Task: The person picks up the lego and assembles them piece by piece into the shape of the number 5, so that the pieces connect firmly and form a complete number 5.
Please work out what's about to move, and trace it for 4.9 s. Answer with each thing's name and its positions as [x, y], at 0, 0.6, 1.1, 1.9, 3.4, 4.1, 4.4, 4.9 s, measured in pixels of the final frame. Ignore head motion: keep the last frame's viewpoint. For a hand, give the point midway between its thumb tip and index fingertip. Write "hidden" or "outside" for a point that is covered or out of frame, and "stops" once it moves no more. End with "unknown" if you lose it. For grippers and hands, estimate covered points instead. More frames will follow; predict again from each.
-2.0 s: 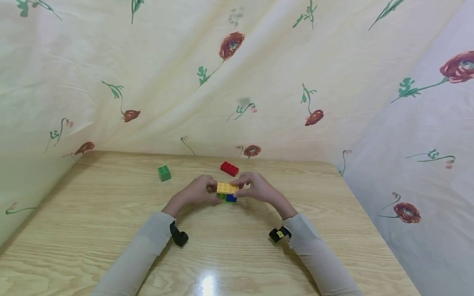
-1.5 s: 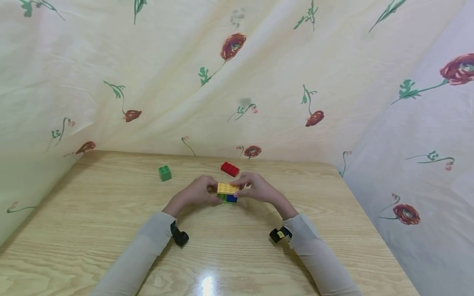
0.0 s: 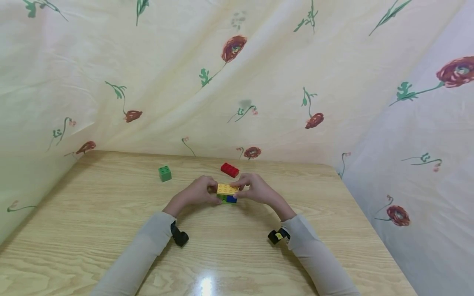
left hand: [230, 198] [230, 198] [230, 198] [230, 198] [173, 165] [172, 173] stops

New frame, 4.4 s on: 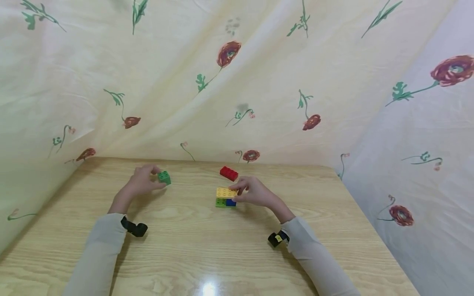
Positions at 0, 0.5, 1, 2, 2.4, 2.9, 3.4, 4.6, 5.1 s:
green square lego brick: [164, 178] [164, 178] [163, 178] [178, 171] [195, 166] [210, 170] [219, 178] [221, 184] [222, 186]
left hand: [171, 180] [170, 180] [170, 179] [183, 172] [200, 167] [216, 171] [224, 177] [229, 184] [229, 185]

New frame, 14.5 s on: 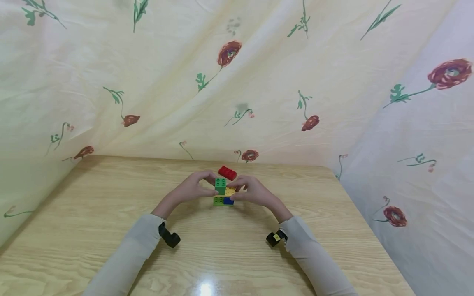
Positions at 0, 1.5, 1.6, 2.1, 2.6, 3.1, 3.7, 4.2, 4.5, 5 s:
right hand: [236, 192] [241, 173] [241, 173] [239, 174] [238, 175] [238, 176] [240, 177] [241, 177] stops

